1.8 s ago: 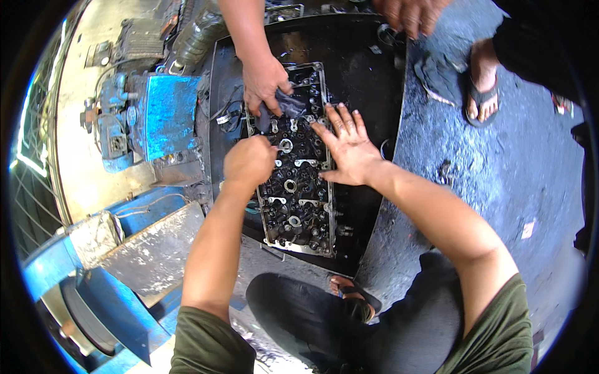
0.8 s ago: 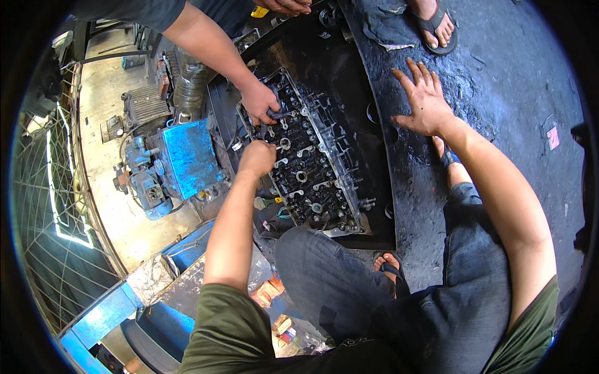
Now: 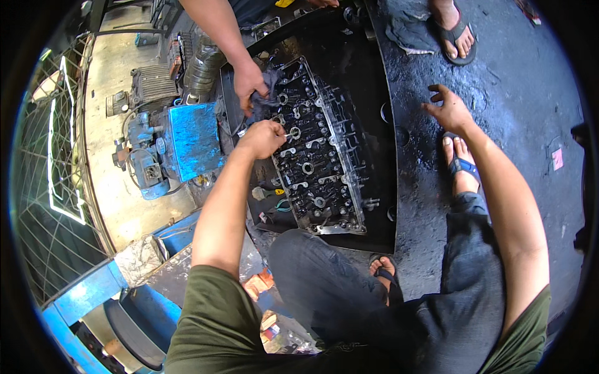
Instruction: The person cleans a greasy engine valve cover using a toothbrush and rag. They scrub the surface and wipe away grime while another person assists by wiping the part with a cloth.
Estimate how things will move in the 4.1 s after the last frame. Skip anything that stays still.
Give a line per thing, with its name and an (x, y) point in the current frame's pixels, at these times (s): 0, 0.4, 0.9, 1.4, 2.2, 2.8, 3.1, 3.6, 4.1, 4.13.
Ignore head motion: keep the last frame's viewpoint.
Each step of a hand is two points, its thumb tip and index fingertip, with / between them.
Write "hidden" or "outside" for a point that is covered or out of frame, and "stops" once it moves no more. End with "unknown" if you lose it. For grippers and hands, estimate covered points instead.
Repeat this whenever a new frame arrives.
white and purple toothbrush: (286, 136) (290, 136) (290, 137) (283, 134) (283, 133) (285, 136) (277, 136) (360, 122) (324, 150) (310, 147)
left hand: (284, 140)/(280, 138) (287, 139)/(284, 139) (280, 144)/(281, 145) (273, 144)/(273, 141) (270, 141)/(268, 136) (283, 137)/(279, 139) (267, 141)/(263, 142) (365, 139)/(353, 123) (323, 170)/(319, 152) (310, 170)/(307, 155)
right hand: (425, 105)/(432, 87) (433, 106)/(441, 88) (442, 108)/(449, 90) (442, 106)/(450, 88) (448, 108)/(456, 90) (451, 108)/(459, 91) (453, 105)/(460, 89) (453, 109)/(462, 92) (450, 104)/(457, 88) (450, 105)/(457, 88)

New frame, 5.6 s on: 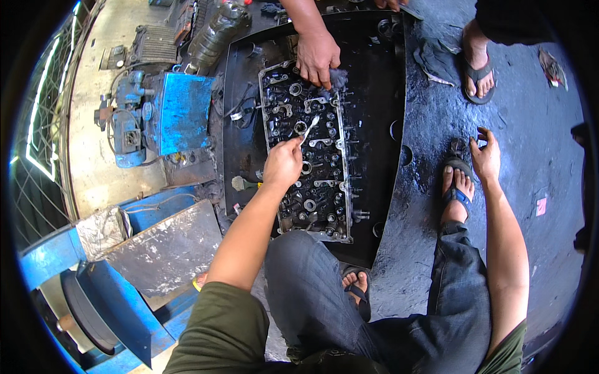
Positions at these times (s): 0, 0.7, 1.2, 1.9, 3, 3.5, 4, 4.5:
white and purple toothbrush: (308, 132) (290, 173) (292, 231) (313, 248) (264, 147) (265, 138) (285, 58) outside
left hand: (298, 148)/(299, 141) (283, 187)/(284, 178) (286, 241)/(288, 234) (311, 253)/(312, 244) (246, 158)/(250, 153) (251, 151)/(253, 145) (253, 146)/(247, 143) (285, 170)/(274, 159)
right hand: (472, 141)/(479, 131) (401, 158)/(400, 140) (357, 259)/(359, 241) (338, 227)/(332, 211) (324, 183)/(347, 147) (325, 183)/(342, 146) (330, 185)/(349, 145) (369, 162)/(384, 151)

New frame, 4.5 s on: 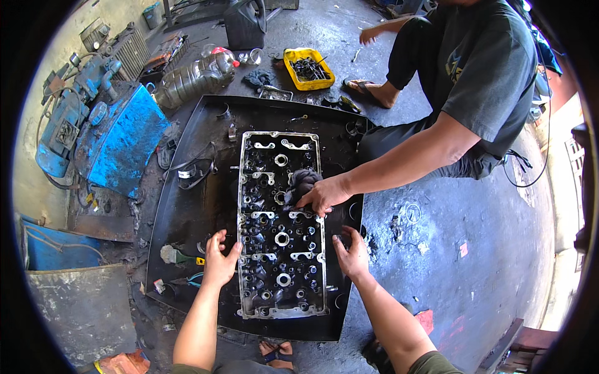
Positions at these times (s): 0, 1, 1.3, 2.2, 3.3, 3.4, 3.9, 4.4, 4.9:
white and purple toothbrush: (357, 55) hidden hidden (305, 134) (320, 243) (263, 243) (244, 214) (244, 212) (248, 208)
left hand: (238, 245)/(223, 231) (252, 272)/(250, 271) (244, 269)/(238, 261) (324, 175)/(330, 177) (323, 259)/(322, 253) (258, 256)/(258, 246) (237, 214)/(236, 213) (243, 212)/(239, 211) (247, 210)/(245, 206)
right hand: (334, 237)/(344, 229) (316, 273)/(326, 259) (340, 238)/(350, 220) (371, 278)/(371, 261) (362, 228)/(360, 217) (350, 232)/(348, 219) (300, 254)/(323, 203) (287, 250)/(327, 212) (287, 251)/(327, 212)

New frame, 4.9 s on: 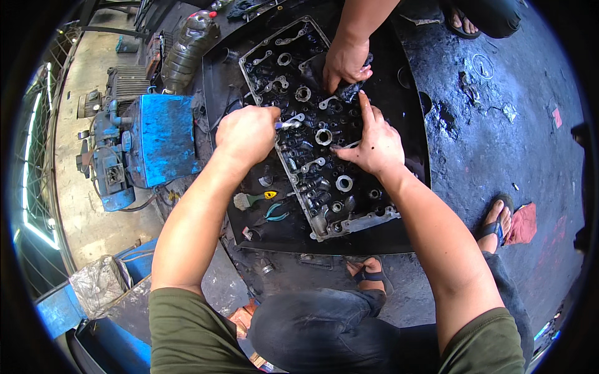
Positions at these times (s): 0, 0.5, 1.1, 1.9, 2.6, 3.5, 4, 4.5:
white and purple toothbrush: (285, 124) (286, 120) (295, 156) (323, 151) (314, 146) (320, 152) (321, 147) (394, 111)
left hand: (269, 128)/(268, 125) (273, 118)/(273, 117) (282, 162)/(282, 159) (304, 157)/(303, 155) (295, 141)/(289, 138) (301, 159)/(297, 158) (302, 140)/(296, 137) (383, 88)/(388, 86)
right hand: (338, 152)/(365, 91) (339, 152)/(366, 90) (336, 152)/(366, 91) (359, 123)/(369, 90) (355, 125)/(366, 91) (354, 123)/(367, 89) (353, 125)/(366, 92) (343, 138)/(363, 104)

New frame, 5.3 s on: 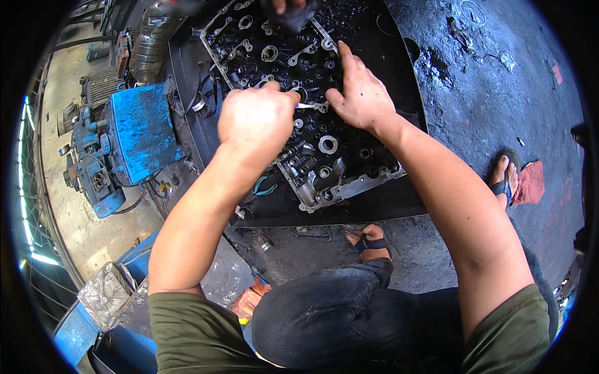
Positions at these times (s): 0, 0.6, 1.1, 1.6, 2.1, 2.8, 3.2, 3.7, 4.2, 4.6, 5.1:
white and purple toothbrush: (307, 106) (312, 102) (266, 105) (283, 111) (287, 106) (282, 107) (288, 90) (281, 102) (266, 103) (269, 103) (364, 61)
left hand: (276, 106)/(281, 101) (287, 102)/(287, 104) (233, 108)/(237, 107) (261, 114)/(263, 109) (263, 107)/(263, 105) (264, 110)/(263, 108) (264, 102)/(264, 103) (260, 105)/(260, 105) (237, 105)/(244, 103) (247, 102)/(247, 106) (378, 95)/(368, 77)
right hand: (332, 90)/(345, 44) (325, 92)/(340, 45) (326, 93)/(341, 45) (331, 90)/(345, 42) (331, 88)/(344, 41) (334, 83)/(345, 36) (338, 79)/(346, 33) (338, 76)/(343, 32) (338, 71)/(338, 30) (340, 65)/(346, 26) outside

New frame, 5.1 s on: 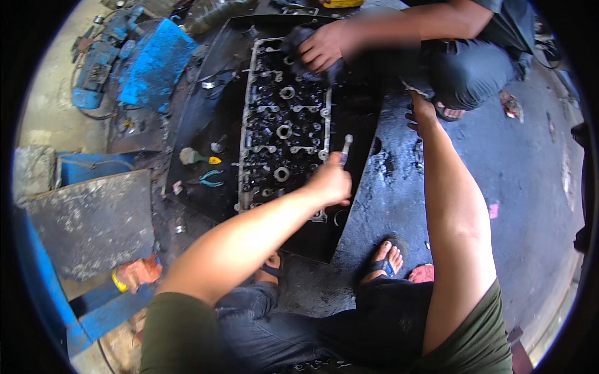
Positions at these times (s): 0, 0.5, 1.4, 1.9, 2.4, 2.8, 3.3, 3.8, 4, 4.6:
white and purple toothbrush: (345, 151) (337, 154) (286, 181) (286, 181) (286, 180) (282, 175) (295, 167) (358, 192) (355, 194) (260, 148)
left hand: (340, 178)/(341, 162) (317, 174)/(324, 159) (270, 179)/(269, 172) (264, 172)/(258, 160) (274, 176)/(271, 173) (270, 176)/(272, 171) (278, 167)/(278, 166) (354, 206)/(354, 192) (337, 203)/(341, 193) (245, 155)/(245, 151)
right hand: (405, 92)/(410, 101) (355, 79)/(359, 86) (356, 107)/(370, 103) (332, 117)/(348, 104) (361, 141)/(358, 127) (373, 129)/(382, 124) (398, 129)/(407, 126) (401, 132)/(410, 130) (401, 132)/(410, 127) (307, 175)/(347, 121)

